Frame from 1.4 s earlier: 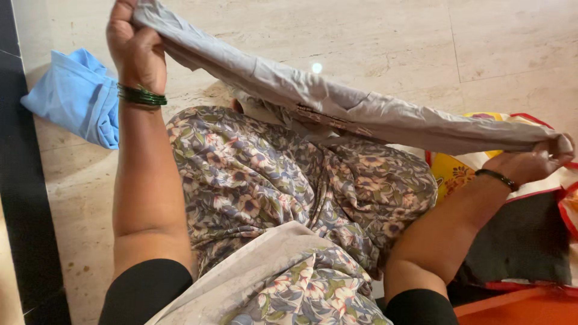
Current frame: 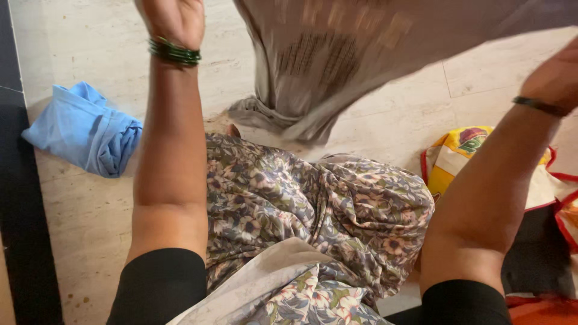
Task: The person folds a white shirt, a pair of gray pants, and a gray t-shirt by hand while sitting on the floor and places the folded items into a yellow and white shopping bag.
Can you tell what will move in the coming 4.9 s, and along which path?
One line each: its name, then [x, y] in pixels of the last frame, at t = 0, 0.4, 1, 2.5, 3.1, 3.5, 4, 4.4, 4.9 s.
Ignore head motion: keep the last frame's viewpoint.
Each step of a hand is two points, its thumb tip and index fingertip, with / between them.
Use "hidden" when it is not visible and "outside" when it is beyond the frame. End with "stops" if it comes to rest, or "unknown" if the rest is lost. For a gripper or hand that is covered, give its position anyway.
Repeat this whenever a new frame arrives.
gray printed t-shirt: [339, 50] [332, 65] [322, 92] [323, 79] [310, 87] [311, 87] [313, 87] [314, 93] [313, 142]

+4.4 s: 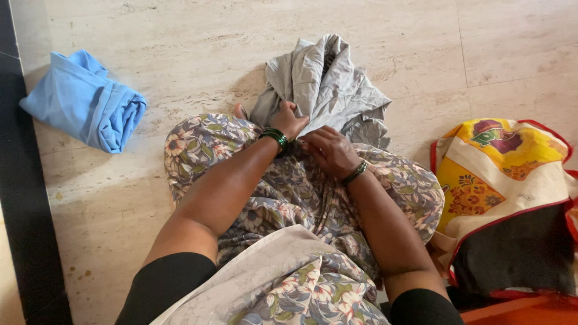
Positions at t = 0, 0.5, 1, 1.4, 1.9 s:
gray printed t-shirt: [325, 88] [321, 143] [323, 149] [322, 147] [322, 104]
left hand: [307, 118]/[291, 107] [299, 102]/[289, 90] [302, 142]/[308, 117] [299, 129]/[296, 121] [214, 53]/[225, 43]
right hand: [306, 145]/[304, 141] [320, 205]/[319, 219] [303, 227]/[309, 232] [303, 223]/[309, 229] [442, 131]/[431, 135]

